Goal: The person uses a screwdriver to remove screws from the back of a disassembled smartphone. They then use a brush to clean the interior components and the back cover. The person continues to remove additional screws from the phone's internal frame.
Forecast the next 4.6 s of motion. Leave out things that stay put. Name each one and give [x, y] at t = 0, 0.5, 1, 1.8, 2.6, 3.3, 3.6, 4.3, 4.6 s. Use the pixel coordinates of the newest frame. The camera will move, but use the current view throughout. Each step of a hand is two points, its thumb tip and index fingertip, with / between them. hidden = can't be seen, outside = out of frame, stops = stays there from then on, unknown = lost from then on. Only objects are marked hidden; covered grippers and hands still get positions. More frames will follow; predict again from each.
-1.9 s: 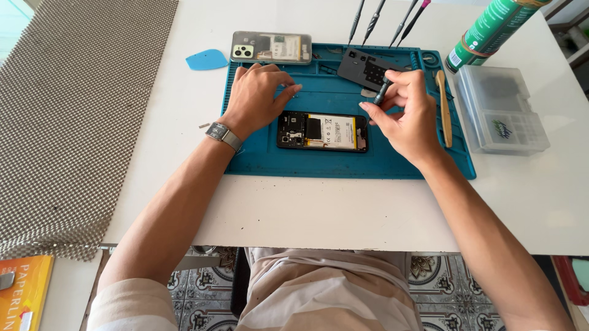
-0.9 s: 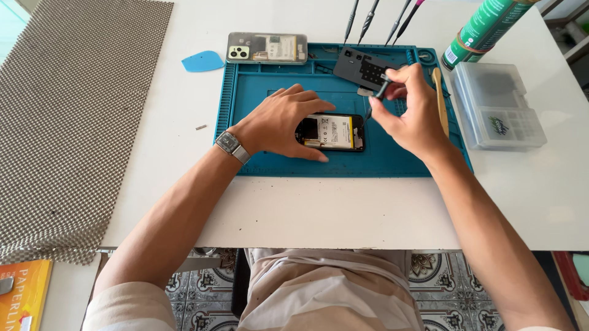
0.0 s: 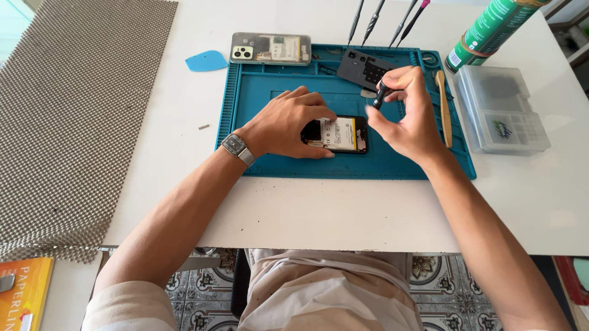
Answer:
left hand: [328, 158]/[330, 120] [333, 151]/[332, 114] [241, 53]/[273, 70] [336, 132]/[341, 113] [332, 136]/[332, 126] stops
right hand: [371, 108]/[389, 86] [377, 104]/[393, 82] [373, 104]/[395, 81] [371, 106]/[389, 84] [411, 96]/[406, 86] [409, 95]/[404, 85] [375, 97]/[401, 85] [374, 106]/[393, 86] [373, 105]/[390, 84]

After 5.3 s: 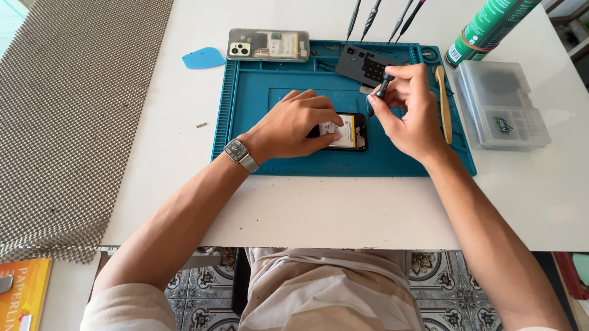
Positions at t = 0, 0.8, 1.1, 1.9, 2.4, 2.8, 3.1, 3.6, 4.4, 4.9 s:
dark metal precision screwdriver: [378, 97] [380, 96] [376, 97] [378, 101] [382, 105] [379, 104] [377, 111] [381, 106] [375, 110] [377, 110]
left hand: [335, 139]/[335, 128] [341, 142]/[340, 123] [340, 134]/[330, 128] [301, 103]/[300, 98] [276, 83]/[288, 76] [306, 90]/[304, 85] [326, 113]/[318, 98] [372, 123]/[377, 105] [348, 99]/[355, 80] [356, 117]/[362, 93]
right hand: [371, 98]/[390, 75] [380, 94]/[409, 73] [374, 95]/[403, 75] [368, 101]/[388, 77] [365, 108]/[393, 86] [371, 115]/[392, 89] [377, 116]/[395, 94] [385, 117]/[393, 95] [381, 120]/[386, 98] [379, 118]/[389, 95]

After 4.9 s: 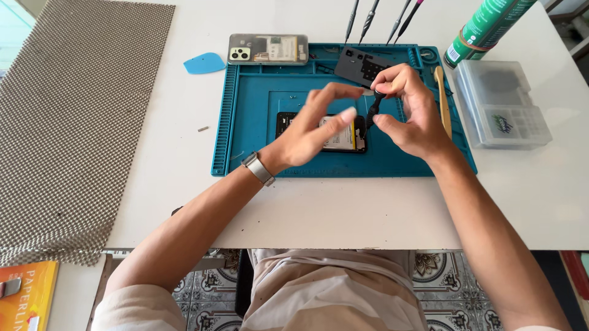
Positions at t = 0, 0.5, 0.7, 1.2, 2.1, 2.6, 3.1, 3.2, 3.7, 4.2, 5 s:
left hand: [351, 117]/[358, 93] [351, 110]/[343, 72] [332, 98]/[332, 87] [336, 115]/[333, 111] [343, 137]/[338, 130] [344, 137]/[336, 132] [344, 137]/[336, 132] [343, 137]/[336, 133] [343, 138]/[336, 134] [348, 142]/[343, 133] [299, 96]/[298, 95]
right hand: [375, 117]/[384, 94] [371, 117]/[382, 96] [371, 115]/[383, 93] [383, 95]/[403, 77] [373, 102]/[384, 82] [375, 100]/[390, 80] [375, 102]/[388, 81] [376, 101]/[389, 82] [371, 104]/[383, 85] [377, 96]/[400, 79] [374, 104]/[386, 84]

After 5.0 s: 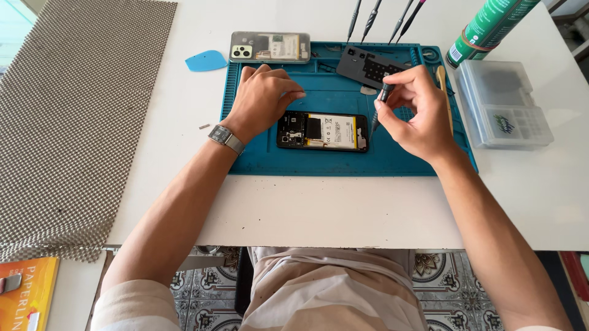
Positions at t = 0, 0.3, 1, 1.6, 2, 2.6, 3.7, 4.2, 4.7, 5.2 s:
dark metal precision screwdriver: [380, 106] [373, 111] [379, 109] [379, 114] [370, 127] [374, 123] [379, 119] [378, 125] [377, 124] [385, 111]
left hand: [301, 95]/[300, 94] [306, 98]/[300, 95] [326, 165]/[325, 111] [325, 159]/[326, 113] [326, 156]/[328, 112] [327, 158]/[327, 115] [327, 158]/[326, 116] stops
right hand: [376, 104]/[389, 84] [370, 110]/[382, 91] [364, 122]/[389, 93] [365, 124]/[389, 105] [364, 138]/[385, 125] [367, 130]/[388, 121] [374, 123]/[392, 113] [379, 123]/[394, 113] [378, 124]/[392, 111] [384, 102]/[406, 86]

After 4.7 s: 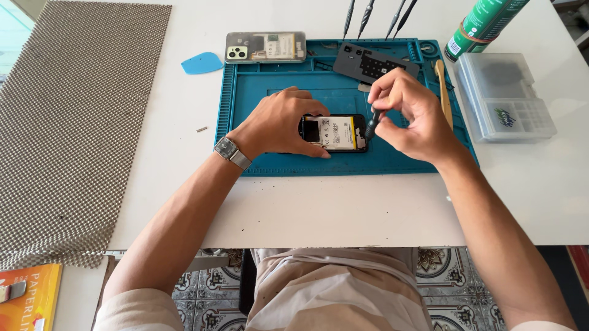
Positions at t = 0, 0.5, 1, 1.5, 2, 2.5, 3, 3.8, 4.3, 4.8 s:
dark metal precision screwdriver: [373, 122] [381, 109] [368, 111] [378, 101] [372, 114] [367, 116] [366, 117] [367, 119] [366, 119] [367, 124]
left hand: [324, 158]/[322, 117] [325, 159]/[323, 119] [349, 148]/[335, 145] [296, 97]/[288, 96] [314, 119]/[307, 116] [317, 123]/[312, 118] stops
right hand: [374, 122]/[387, 108] [379, 99]/[400, 83] [370, 105]/[394, 85] [376, 95]/[400, 78] [370, 103]/[386, 91] [361, 109]/[376, 95] [361, 110]/[376, 94] [359, 114]/[377, 100] [367, 113]/[378, 105] [367, 111]/[387, 109]

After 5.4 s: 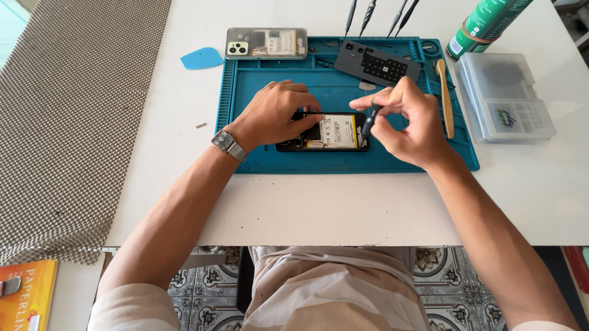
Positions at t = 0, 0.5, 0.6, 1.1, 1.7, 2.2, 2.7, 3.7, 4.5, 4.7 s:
dark metal precision screwdriver: [369, 121] [370, 121] [369, 120] [369, 119] [371, 119] [373, 107] [377, 103] [394, 89] [408, 85] [412, 84]
opened black smartphone with exposed battery: [323, 131] [323, 131] [323, 131] [323, 131] [323, 131] [323, 131] [323, 131] [335, 125] [316, 114] [336, 148]
left hand: [319, 119]/[313, 115] [319, 120]/[313, 116] [319, 120]/[313, 116] [321, 120]/[315, 115] [342, 153]/[340, 140] [343, 144]/[340, 140] [293, 96]/[289, 89] [308, 135]/[313, 87] [284, 58]/[304, 78] [330, 86]/[348, 101]
right hand: [371, 112]/[389, 110] [369, 115]/[387, 109] [367, 115]/[388, 109] [370, 108]/[388, 102] [371, 107]/[386, 100] [383, 93]/[407, 84] [383, 89]/[404, 79] [404, 79]/[432, 69] [417, 77]/[446, 66] [425, 74]/[448, 61]

